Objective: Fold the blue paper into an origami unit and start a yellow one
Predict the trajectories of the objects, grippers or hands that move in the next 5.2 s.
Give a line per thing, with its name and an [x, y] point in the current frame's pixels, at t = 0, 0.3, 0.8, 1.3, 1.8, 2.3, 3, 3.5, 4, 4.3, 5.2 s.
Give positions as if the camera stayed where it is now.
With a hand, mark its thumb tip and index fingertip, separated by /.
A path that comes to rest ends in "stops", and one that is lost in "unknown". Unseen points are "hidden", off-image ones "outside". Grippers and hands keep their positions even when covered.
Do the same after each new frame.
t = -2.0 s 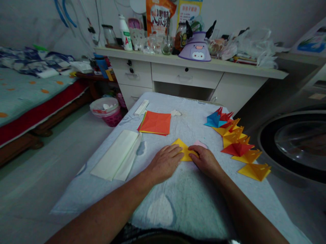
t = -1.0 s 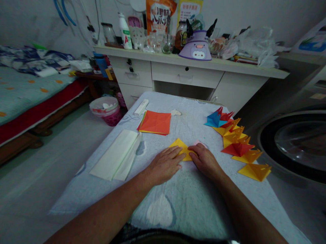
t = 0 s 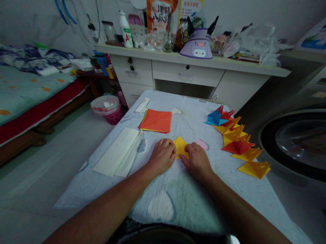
left hand: [174, 155]/[176, 154] [171, 155]/[175, 152] [159, 155]/[167, 147] [153, 155]/[166, 142] [148, 154]/[165, 145] [162, 154]/[168, 142] [169, 156]/[170, 149] [169, 160]/[173, 152] [171, 156]/[174, 142] [170, 142]/[172, 138] [171, 146]/[170, 134]
right hand: [180, 155]/[185, 152] [178, 156]/[184, 148] [194, 155]/[198, 136] [203, 157]/[200, 137] [206, 158]/[200, 138] [208, 150]/[202, 137] [194, 153]/[193, 149] [197, 152]/[197, 154] [198, 148]/[198, 152] [198, 149]/[198, 152] [202, 144]/[201, 133]

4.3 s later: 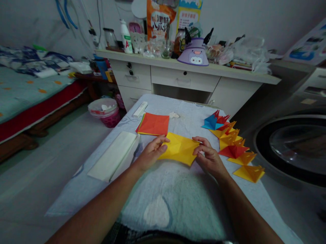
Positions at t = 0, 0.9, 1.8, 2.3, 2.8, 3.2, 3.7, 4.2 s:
yellow origami paper sheet: [179, 148] [177, 151] [177, 152] [175, 148] stops
left hand: [167, 147]/[169, 142] [168, 151]/[167, 138] [163, 149]/[166, 140] [163, 148]/[167, 139] [160, 151]/[166, 151] [163, 165]/[164, 162] [160, 160]/[161, 162] [158, 160]/[158, 161]
right hand: [195, 153]/[195, 157] [198, 148]/[198, 137] [196, 156]/[188, 151] [185, 164]/[179, 159] [181, 166]/[176, 165] [181, 163]/[179, 164] [183, 156]/[185, 160] [183, 153]/[187, 158]

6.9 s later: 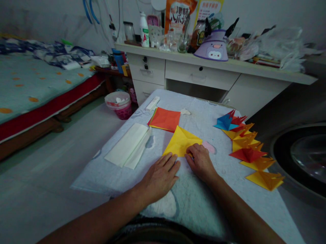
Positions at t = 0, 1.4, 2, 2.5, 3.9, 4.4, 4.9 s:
yellow origami paper sheet: [181, 143] [184, 143] [184, 143] [184, 143] [184, 140] [188, 145] [187, 146]
left hand: [178, 178]/[180, 164] [185, 173]/[186, 158] [184, 172]/[185, 158] [183, 173]/[185, 158] [186, 156]/[191, 158] [173, 160]/[178, 161] [170, 155]/[175, 156]
right hand: [187, 154]/[187, 154] [195, 153]/[205, 136] [204, 153]/[206, 136] [193, 154]/[197, 146] [195, 157]/[195, 149] [203, 154]/[196, 151] [199, 158]/[194, 156]

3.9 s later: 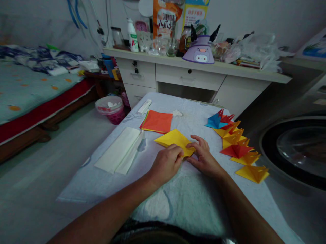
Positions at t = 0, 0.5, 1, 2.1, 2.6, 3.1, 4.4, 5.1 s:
yellow origami paper sheet: [176, 141] [180, 146] [179, 146] [177, 148] [178, 149] [179, 150] [178, 149] [178, 147]
left hand: [179, 157]/[183, 158] [166, 162]/[169, 162] [163, 156]/[167, 157] [163, 159]/[165, 161] [163, 158]/[164, 160] [163, 158]/[162, 159] [181, 181]/[184, 167] [180, 182]/[184, 166]
right hand: [188, 157]/[187, 149] [195, 154]/[188, 151] [191, 158]/[186, 156] [186, 160]/[185, 160] [188, 164]/[189, 165] [188, 158]/[194, 163] [190, 158]/[193, 160] [188, 160]/[183, 160]

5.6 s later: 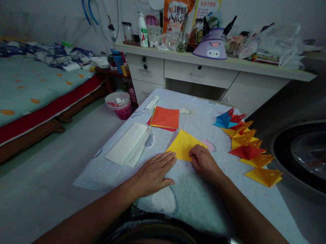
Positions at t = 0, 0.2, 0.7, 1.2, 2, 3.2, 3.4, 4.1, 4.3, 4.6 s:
left hand: [172, 182]/[178, 160] [168, 178]/[171, 157] [183, 177]/[185, 163] [181, 178]/[184, 163] [181, 177]/[185, 164] [182, 167]/[188, 168] [174, 164]/[180, 165] [169, 160]/[172, 161] stops
right hand: [195, 158]/[190, 157] [191, 157]/[190, 158] [184, 157]/[190, 152] [194, 160]/[201, 139] [206, 151]/[205, 138] [205, 145]/[203, 147] [205, 146]/[203, 146] [200, 158]/[190, 151] [199, 158]/[191, 157] [197, 162]/[189, 162]

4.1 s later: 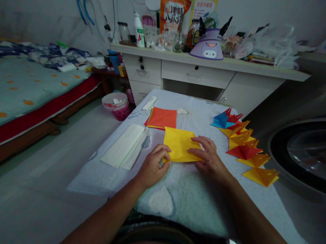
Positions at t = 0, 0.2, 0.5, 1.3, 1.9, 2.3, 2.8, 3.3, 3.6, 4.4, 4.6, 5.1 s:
left hand: [166, 162]/[169, 162] [164, 162]/[169, 161] [166, 162]/[170, 162] [165, 160]/[166, 161] [163, 158]/[164, 160] [163, 158]/[164, 159] [182, 176]/[187, 165] [182, 179]/[185, 164] [182, 178]/[185, 164] [183, 179]/[186, 163] [180, 181]/[184, 164] [163, 176]/[167, 168]
right hand: [197, 159]/[188, 152] [196, 158]/[189, 158] [194, 163]/[187, 163] [190, 157]/[191, 159] [189, 154]/[194, 158] [190, 153]/[193, 157] [189, 152]/[193, 157] [188, 151]/[192, 156] [189, 151]/[192, 156] [186, 157]/[184, 157] [186, 157]/[184, 157] [182, 157]/[184, 156]

